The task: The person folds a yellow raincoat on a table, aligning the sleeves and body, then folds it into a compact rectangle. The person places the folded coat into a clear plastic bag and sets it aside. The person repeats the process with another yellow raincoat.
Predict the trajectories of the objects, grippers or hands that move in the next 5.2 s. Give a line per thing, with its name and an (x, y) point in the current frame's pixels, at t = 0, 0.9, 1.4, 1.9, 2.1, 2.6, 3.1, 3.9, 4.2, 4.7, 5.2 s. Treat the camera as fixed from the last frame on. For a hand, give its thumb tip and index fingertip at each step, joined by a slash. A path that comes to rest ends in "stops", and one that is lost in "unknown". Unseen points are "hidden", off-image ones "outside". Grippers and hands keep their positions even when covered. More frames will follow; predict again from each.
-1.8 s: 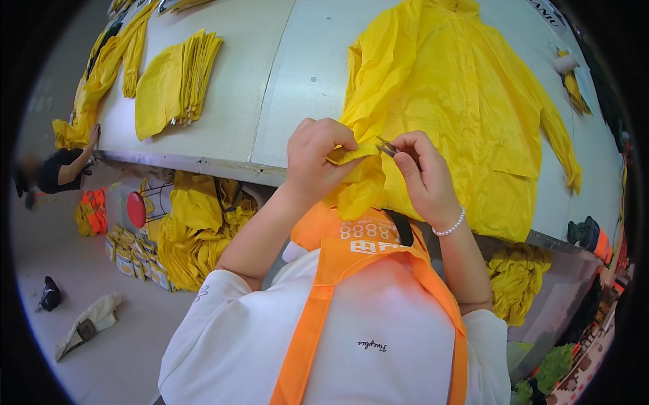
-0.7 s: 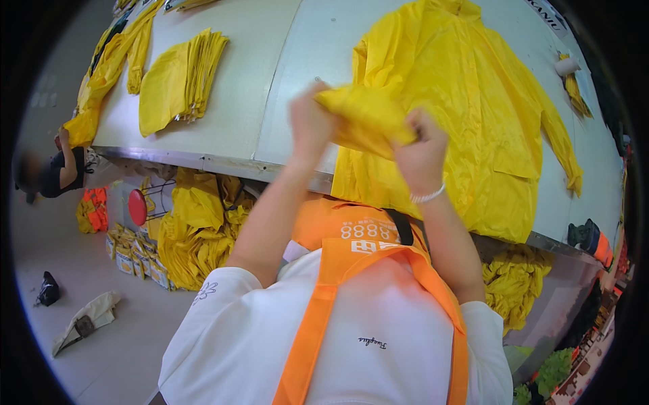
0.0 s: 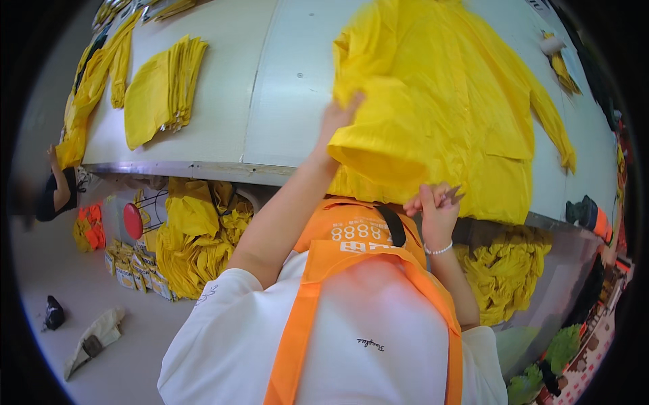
yellow raincoat: (446, 106) (456, 120) (444, 108) (501, 126) (528, 137) (536, 150) (541, 155) (541, 155) (537, 154) stops
small thread snips: (449, 195) (464, 207) (569, 169) (572, 189) (563, 205) (567, 192) (569, 193) (568, 191) (561, 193) stops
left hand: (364, 97)/(367, 96) (350, 129)/(341, 97) (436, 186)/(437, 156) (540, 177)/(545, 157) (553, 181)/(551, 174) (554, 181)/(552, 177) (560, 184)/(555, 188) (559, 194)/(556, 190) stops
right hand: (419, 187)/(432, 200) (461, 207)/(466, 192) (567, 171)/(571, 165) (568, 183)/(562, 179) (561, 203)/(554, 198) (561, 187)/(561, 183) (562, 192)/(562, 187) (564, 188)/(564, 187) (562, 198)/(560, 197) (563, 196)/(564, 195) (554, 200)/(558, 197)

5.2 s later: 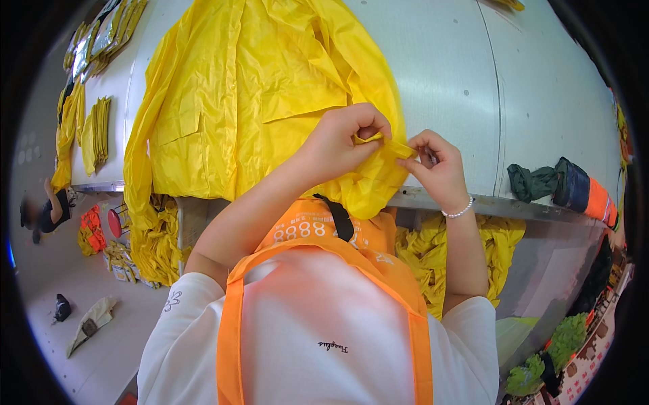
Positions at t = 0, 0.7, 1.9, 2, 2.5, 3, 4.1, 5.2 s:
yellow raincoat: (251, 101) (254, 102) (241, 103) (240, 106) (224, 119) (241, 109) (196, 129) (228, 320)
small thread snips: (427, 155) (430, 160) (409, 171) (423, 163) (486, 128) (464, 183) (495, 95) (495, 95)
left hand: (377, 145)/(377, 137) (369, 156)/(366, 147) (385, 115)/(365, 111) (420, 146)/(403, 129) (412, 169)/(408, 149) (379, 177)/(381, 161) (135, 244)/(137, 235) outside
right hand: (403, 162)/(412, 154) (412, 164)/(420, 139) (391, 162)/(400, 149) (445, 121)/(454, 126) (465, 113)/(467, 122) (441, 163)/(453, 175) (269, 54)/(268, 60) (303, 286)/(320, 266)

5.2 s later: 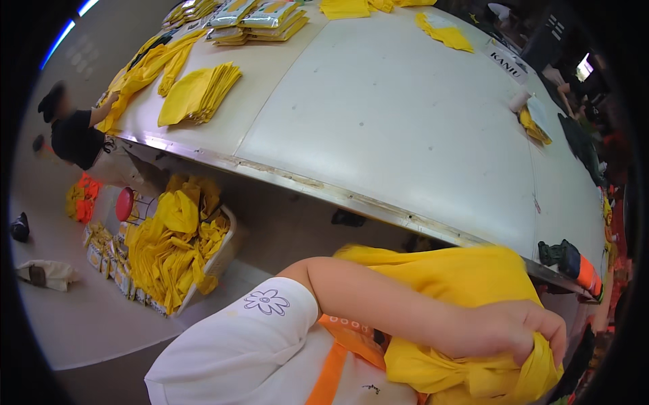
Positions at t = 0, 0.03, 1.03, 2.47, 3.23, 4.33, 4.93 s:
yellow raincoat: (461, 299) (462, 298) (370, 116) (365, 116) (396, 133) (462, 162) (466, 168)
left hand: (518, 359)/(544, 361) (517, 362)/(544, 360) (283, 157)/(259, 140) (306, 42)/(299, 47) (279, 106)/(275, 93) (356, 171)/(337, 157) (497, 164)/(492, 153)
right hand: (456, 304)/(464, 290) (465, 310)/(475, 297) (373, 119)/(372, 96) (531, 129)/(534, 132) (420, 169)/(433, 159) (544, 246)/(540, 243) (515, 184)/(515, 182)

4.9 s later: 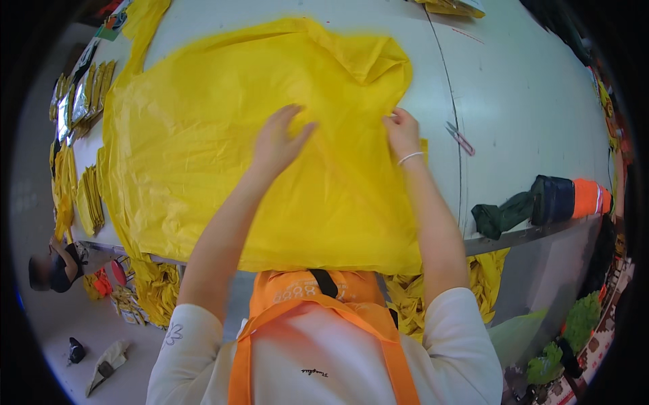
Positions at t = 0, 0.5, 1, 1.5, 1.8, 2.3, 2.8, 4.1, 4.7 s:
yellow raincoat: (264, 157) (278, 136) (283, 125) (273, 132) (282, 142) (275, 156) (243, 175) (189, 198) (162, 173)
left hand: (306, 125)/(293, 107) (245, 40)/(251, 25) (394, 62)/(387, 43) (335, 118)/(320, 88) (321, 141)/(305, 108) (323, 132)/(307, 102) (189, 201)/(173, 190) (142, 270)/(151, 270) (91, 214)/(98, 208)
right hand: (381, 118)/(386, 110) (394, 74)/(390, 71) (416, 92)/(426, 102) (396, 17)/(408, 10) (397, 29)/(417, 25) (416, 238)/(416, 243) (413, 243)/(425, 230) (358, 275)/(348, 257) (365, 92)/(366, 75)

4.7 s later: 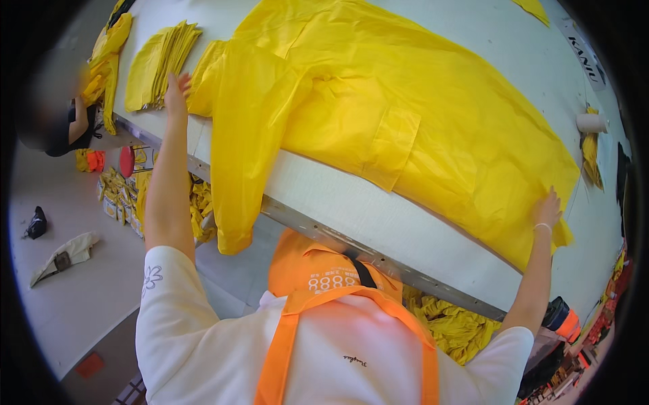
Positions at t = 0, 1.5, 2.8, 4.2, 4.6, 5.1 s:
yellow raincoat: (380, 122) (378, 121) (385, 127) (368, 147) (356, 145) (338, 127)
left hand: (173, 77)/(185, 76) (214, 107)/(210, 103) (303, 9)/outside (229, 115)/(226, 104) (237, 126)/(238, 111) (237, 117)/(239, 106)
right hand: (541, 201)/(547, 190) (483, 185)/(489, 195) (522, 118)/(522, 101) (490, 236)/(494, 226) outside outside

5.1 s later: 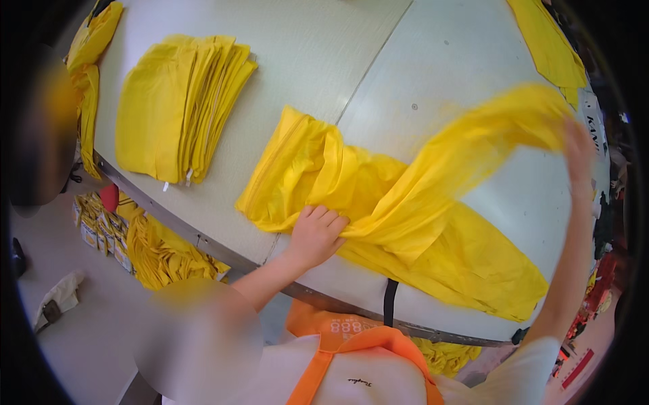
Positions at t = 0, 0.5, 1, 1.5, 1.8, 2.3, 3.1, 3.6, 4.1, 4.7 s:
yellow raincoat: (406, 218) (408, 236) (426, 229) (443, 245) (443, 245) (433, 225) (374, 179) (350, 191) (352, 212) (348, 210)
left hand: (339, 234)/(346, 225) (334, 133)/(334, 107) (379, 170)/(385, 144) (455, 253)/(473, 219) (475, 293)/(494, 269) (479, 289)/(498, 264) (276, 180)/(265, 146) (206, 155)/(248, 140) (240, 157)/(266, 162) (234, 203)/(240, 180)
right hand: (573, 135)/(573, 124) outside (536, 289)/(532, 288) (520, 285)/(530, 275) (504, 293)/(519, 286) (515, 306)/(513, 295) (311, 260)/(311, 237) (475, 193)/(481, 187) (485, 243)/(494, 232) (424, 182)/(424, 182)

